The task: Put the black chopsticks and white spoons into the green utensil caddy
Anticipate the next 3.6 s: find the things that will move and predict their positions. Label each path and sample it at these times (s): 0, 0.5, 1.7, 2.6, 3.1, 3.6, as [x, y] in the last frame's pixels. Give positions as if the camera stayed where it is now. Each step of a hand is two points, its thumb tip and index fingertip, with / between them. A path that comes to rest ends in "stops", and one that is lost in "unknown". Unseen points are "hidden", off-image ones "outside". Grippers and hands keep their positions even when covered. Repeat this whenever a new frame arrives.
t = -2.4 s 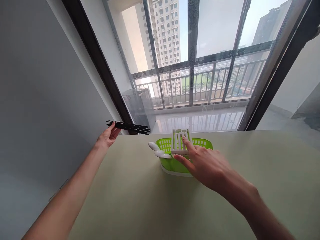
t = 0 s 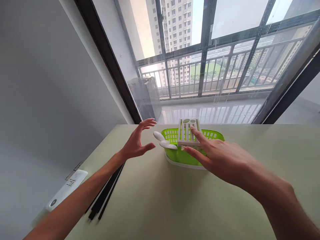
bunch of white spoons: [165, 143] [171, 145] [132, 147] [126, 180] [133, 171] [133, 171]
left hand: [157, 146]/[156, 123] [178, 150]/[172, 142] [136, 131]/[129, 145] [141, 161]/[130, 163] [147, 140]/[141, 138] [207, 145]/[201, 125]
right hand: [188, 146]/[191, 129] [187, 145]/[190, 128] [189, 144]/[192, 127] [189, 144]/[193, 126] [188, 144]/[191, 126] [211, 136]/[219, 112]

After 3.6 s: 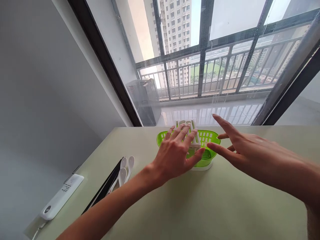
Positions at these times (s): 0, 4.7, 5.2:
green utensil caddy: [187, 148] [135, 136] [135, 136]
left hand: [203, 151]/[198, 130] [169, 173]/[178, 173] [98, 204]/[91, 192]

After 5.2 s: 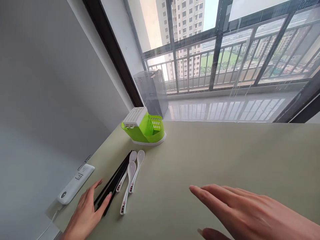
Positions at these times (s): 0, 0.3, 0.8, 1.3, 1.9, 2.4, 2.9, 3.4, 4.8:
bunch of black chopsticks: [114, 181] [113, 182] [111, 179] [101, 178] [184, 188] [192, 184] [187, 185] [186, 182] [184, 199]
bunch of white spoons: [130, 176] [130, 176] [130, 176] [130, 176] [130, 176] [130, 176] [130, 176] [130, 176] [135, 171]
left hand: [107, 192]/[101, 181] [110, 197]/[107, 180] [104, 191]/[106, 183] [105, 185]/[105, 185] [167, 184]/[182, 206] [187, 198]/[185, 184] [182, 204]/[181, 181] [184, 208]/[187, 183] [140, 176]/[135, 162]
right hand: [203, 221]/[191, 195] [203, 227]/[190, 200] [203, 225]/[189, 199] [202, 226]/[188, 200] [171, 160]/[166, 138] [185, 137]/[189, 146] [179, 151]/[179, 153] [185, 153]/[185, 147] [188, 148]/[187, 150]

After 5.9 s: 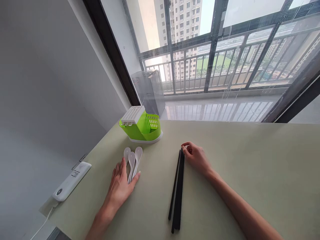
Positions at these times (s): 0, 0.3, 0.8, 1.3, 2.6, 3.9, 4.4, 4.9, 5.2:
bunch of white spoons: [131, 169] [132, 169] [130, 168] [133, 167] [211, 174] [212, 190] stops
left hand: [136, 171]/[124, 157] [134, 172]/[126, 159] [131, 169]/[127, 161] [133, 170]/[131, 165] [209, 184]/[210, 183] [191, 158]/[187, 146] [186, 154]/[187, 145] [186, 155]/[186, 146] [187, 162]/[187, 150]
right hand: [182, 146]/[181, 149] [182, 146]/[181, 149] [182, 146]/[181, 149] [182, 146]/[181, 149] [210, 152]/[205, 152] [204, 160]/[198, 159] stops

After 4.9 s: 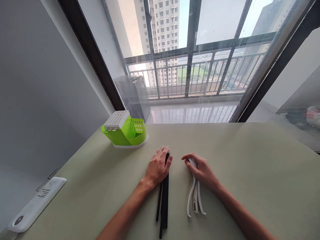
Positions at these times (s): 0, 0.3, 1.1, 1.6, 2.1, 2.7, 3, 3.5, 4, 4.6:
bunch of black chopsticks: [164, 191] [164, 194] [166, 198] [166, 202] [165, 199] stops
bunch of white spoons: [195, 185] [195, 186] [195, 187] [195, 188] [195, 192] [195, 193] [195, 193] [195, 194] [197, 194] [194, 192]
green utensil caddy: [125, 131] [125, 131] [125, 131] [125, 131] [126, 131] [145, 131] [171, 132] [184, 133] stops
left hand: [172, 158]/[172, 149] [173, 164]/[173, 153] [183, 169]/[179, 153] [179, 171]/[177, 157] [119, 125]/[115, 117] [144, 127]/[141, 118] [177, 130]/[172, 118] [182, 138]/[182, 122] [148, 150]/[150, 149] [150, 152]/[152, 151]
right hand: [186, 161]/[182, 161] [186, 160]/[181, 161] [186, 161]/[182, 161] [185, 162]/[182, 163] [185, 167]/[180, 165] [185, 167]/[180, 166] [186, 166]/[181, 165] [186, 165]/[181, 163] [185, 162]/[183, 162] [185, 190]/[185, 191]

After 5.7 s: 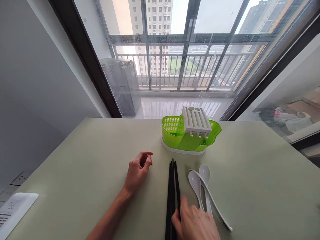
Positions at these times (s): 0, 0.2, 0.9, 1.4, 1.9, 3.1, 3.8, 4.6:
pair of black chopsticks: [178, 195] [177, 195] [177, 197] [177, 199] [174, 179] [168, 160] [178, 114] [178, 120]
left hand: [152, 155]/[154, 154] [152, 155]/[154, 154] [153, 157]/[155, 156] [154, 159]/[156, 159] [173, 199]/[181, 211] [169, 173]/[170, 171] [160, 163]/[163, 167] [161, 163]/[164, 171]
right hand: [181, 210]/[180, 209] [180, 205]/[180, 207] [180, 206]/[180, 211] [180, 206]/[182, 217] [172, 178]/[186, 187] [164, 151]/[172, 160] [179, 94]/[182, 102] [181, 103]/[181, 113]

